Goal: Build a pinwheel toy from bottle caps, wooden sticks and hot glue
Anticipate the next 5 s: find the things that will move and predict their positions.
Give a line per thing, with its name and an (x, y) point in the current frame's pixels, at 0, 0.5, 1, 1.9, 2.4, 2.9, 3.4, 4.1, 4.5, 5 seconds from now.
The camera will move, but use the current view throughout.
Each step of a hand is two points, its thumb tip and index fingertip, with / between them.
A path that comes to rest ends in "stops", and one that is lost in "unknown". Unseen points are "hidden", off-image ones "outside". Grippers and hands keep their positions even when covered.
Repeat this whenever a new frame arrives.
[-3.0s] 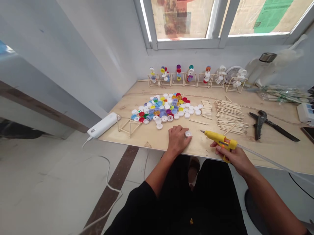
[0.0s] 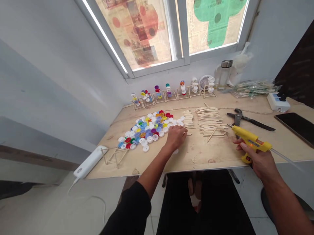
yellow hot glue gun: (249, 140) (248, 141) (249, 141) (249, 142) (249, 142) (249, 141) (235, 147) (213, 154) (219, 156) (201, 165)
short wooden stick: hidden hidden hidden hidden hidden hidden (180, 138) (170, 152) (172, 153) (174, 154)
left hand: (185, 134)/(187, 134) (188, 128)/(189, 128) (188, 128)/(189, 130) (188, 129)/(190, 130) (186, 129)/(190, 129) (185, 138)/(188, 140) (180, 139)/(182, 139) (173, 153)/(175, 155) (175, 155)/(178, 157) (176, 156)/(178, 158)

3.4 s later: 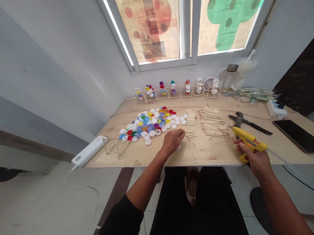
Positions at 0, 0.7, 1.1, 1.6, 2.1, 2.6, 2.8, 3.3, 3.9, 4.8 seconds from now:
yellow hot glue gun: (235, 146) (215, 151) (220, 152) (204, 160) (201, 160) (199, 164) stops
short wooden stick: (184, 134) (174, 146) (176, 148) (177, 148) stops
left hand: (184, 135)/(185, 136) (177, 147)/(178, 150) (180, 149)/(181, 151) (181, 150)/(181, 152) (181, 151)/(181, 154) (179, 152)/(179, 154) stops

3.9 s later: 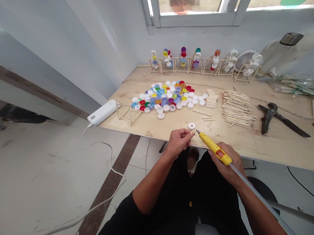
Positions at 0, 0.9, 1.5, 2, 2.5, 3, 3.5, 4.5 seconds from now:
yellow hot glue gun: (215, 149) (214, 149) (217, 147) (225, 139) (221, 138) stops
short wooden stick: (193, 131) (193, 131) (194, 131) (185, 126) stops
left hand: (196, 133)/(194, 137) (196, 133)/(195, 137) (195, 135)/(195, 138) (187, 130)/(187, 129) (185, 128)/(185, 129) stops
right hand: (211, 152)/(213, 154) (211, 152)/(216, 156) (213, 150)/(217, 154) (215, 141)/(213, 138) (213, 140)/(211, 139) stops

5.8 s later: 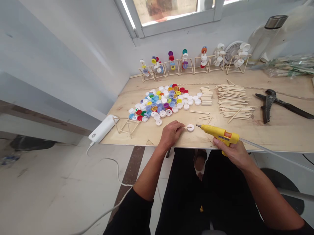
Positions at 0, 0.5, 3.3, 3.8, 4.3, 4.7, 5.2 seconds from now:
yellow hot glue gun: (221, 134) (221, 135) hidden (224, 153) (221, 156) stops
left hand: (183, 129)/(185, 129) (183, 129)/(186, 129) (193, 138)/(197, 139) (193, 141)/(198, 142) (195, 142)/(198, 143) (195, 141)/(197, 143) (196, 141)/(195, 143)

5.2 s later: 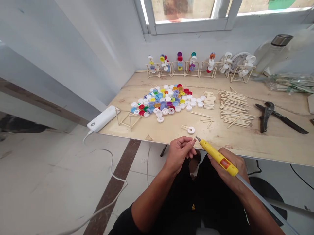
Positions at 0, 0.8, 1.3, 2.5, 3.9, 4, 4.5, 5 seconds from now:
yellow hot glue gun: (219, 157) (220, 156) (219, 158) hidden (275, 128) (274, 128) (273, 130) (273, 130)
left hand: (197, 141)/(195, 143) (196, 142)/(196, 145) (196, 142)/(196, 145) (196, 141)/(198, 145) (197, 140)/(200, 144) (198, 140)/(200, 144) (196, 139)/(199, 141) (200, 143)/(203, 147)

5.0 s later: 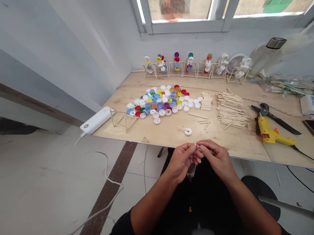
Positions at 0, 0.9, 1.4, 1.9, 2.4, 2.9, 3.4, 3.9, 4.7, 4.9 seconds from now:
short wooden stick: (196, 144) (198, 133) (193, 133) stops
left hand: (197, 145)/(200, 150) (182, 133)/(185, 129) (184, 131)/(187, 130) (183, 131)/(187, 132) stops
right hand: (202, 148)/(197, 146) (199, 135)/(199, 137) (197, 135)/(195, 136) stops

